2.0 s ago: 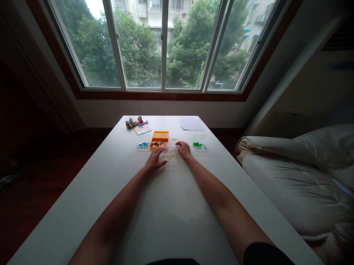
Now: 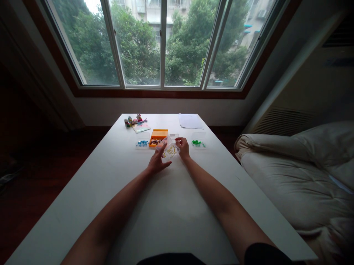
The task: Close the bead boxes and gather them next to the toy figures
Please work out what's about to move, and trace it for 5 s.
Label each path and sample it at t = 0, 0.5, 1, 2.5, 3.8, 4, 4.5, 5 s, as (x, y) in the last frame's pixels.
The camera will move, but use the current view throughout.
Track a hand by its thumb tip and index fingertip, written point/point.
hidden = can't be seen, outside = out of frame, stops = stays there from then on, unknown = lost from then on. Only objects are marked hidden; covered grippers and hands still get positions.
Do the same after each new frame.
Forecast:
clear box with yellow beads: (169, 149) (166, 148) (168, 149) (160, 152) stops
small clear bead box: (174, 138) (176, 140) (176, 139) (160, 144) (178, 141) (178, 140) (177, 143) (175, 145)
right hand: (178, 142)/(176, 140) (180, 142)/(178, 141) (180, 142)/(179, 141) (165, 148)/(161, 146) (181, 139)/(184, 136) (182, 139)/(182, 137) (179, 140)/(182, 140) (176, 145)/(175, 142)

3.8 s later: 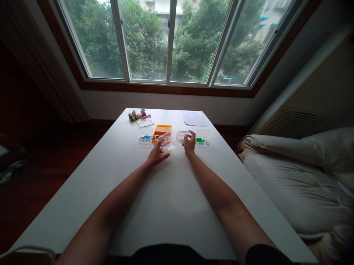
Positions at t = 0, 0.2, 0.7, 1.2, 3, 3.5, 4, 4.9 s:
clear box for green beads: (202, 139) (202, 139) (202, 139) (202, 139) (192, 136) (183, 139) (173, 142) (178, 136)
right hand: (185, 136)/(188, 132) (185, 136)/(186, 134) (183, 137)/(186, 137) (179, 142)/(179, 139) (200, 130)/(198, 130) unknown

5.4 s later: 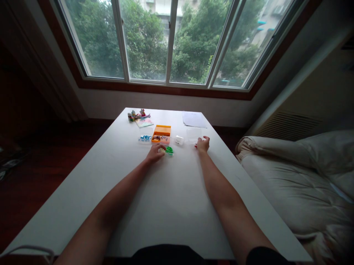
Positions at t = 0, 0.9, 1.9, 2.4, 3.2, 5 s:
clear box for blue beads: (145, 137) (145, 137) (146, 141) (150, 136) (173, 141) (162, 149)
left hand: (163, 153)/(166, 151) (154, 149)/(157, 145) (147, 146)/(147, 144) (153, 142)/(154, 140) (169, 150)/(171, 148) unknown
right hand: (200, 138)/(202, 137) (190, 138)/(190, 137) (187, 140)/(187, 137) (180, 140)/(178, 141) (181, 137)/(176, 139) (170, 149)/(165, 145)

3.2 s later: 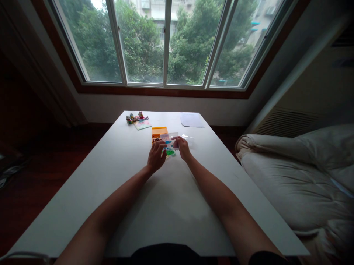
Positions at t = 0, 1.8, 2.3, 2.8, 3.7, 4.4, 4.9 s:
clear box with yellow beads: (170, 152) hidden (162, 151) (161, 156) stops
clear box for blue beads: (169, 141) (158, 149) (167, 141) (201, 138) (198, 138) (195, 138) (189, 137)
orange bead box: (159, 133) (159, 133) (159, 133) (159, 133) (158, 139) (153, 142) (152, 143)
right hand: (177, 138)/(173, 140) (167, 150)/(163, 146) (178, 140)/(175, 137) (209, 138)/(208, 137) (205, 137)/(207, 136) (200, 139)/(202, 136) (193, 138)/(194, 135)

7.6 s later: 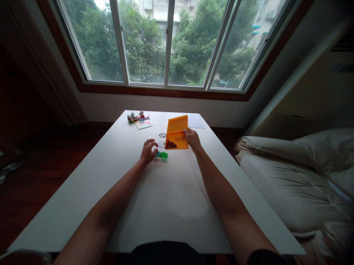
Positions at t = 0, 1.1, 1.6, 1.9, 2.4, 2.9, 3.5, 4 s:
orange bead box: (177, 133) (163, 146) (159, 147) (158, 146) (169, 133) (166, 132) (142, 133) (129, 138)
left hand: (156, 150)/(158, 147) (164, 157)/(161, 151) unknown
right hand: (184, 129)/(182, 134) (171, 140)/(169, 139) (167, 143)/(166, 141) (167, 142)/(165, 140) (184, 127)/(181, 128) (180, 130)/(176, 126) (183, 133)/(183, 129) (187, 141)/(191, 134)

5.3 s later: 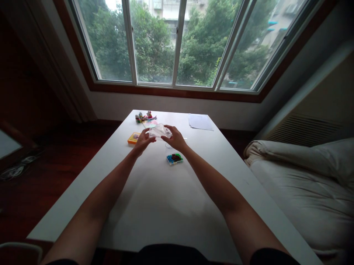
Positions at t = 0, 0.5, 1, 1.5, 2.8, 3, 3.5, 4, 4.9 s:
clear box with yellow beads: (175, 158) (175, 158) (175, 158) (175, 158) (152, 141) (149, 140) stops
small clear bead box: (183, 142) (183, 142) (183, 142) (183, 142) (183, 142) (183, 142) (183, 142) (182, 143) (151, 148)
clear box for green beads: (156, 133) (130, 137) (132, 135) (134, 136) (130, 135) (130, 135) (127, 134) stops
clear box for blue beads: (160, 129) (144, 129) (137, 135) (132, 130) stops
left hand: (155, 137)/(151, 129) (133, 139)/(124, 135) (134, 141)/(127, 135) (141, 142)/(139, 135) (145, 146)/(147, 143) (143, 145)/(145, 143) (139, 143)/(141, 141) (127, 139)/(125, 133) (126, 139)/(119, 134)
right hand: (162, 136)/(165, 126) (143, 131)/(148, 127) (141, 138)/(144, 135) (158, 139)/(154, 139) (155, 145)/(151, 141) (152, 143)/(148, 140) (155, 140)/(152, 134) (183, 146)/(182, 142) (156, 153)/(152, 148)

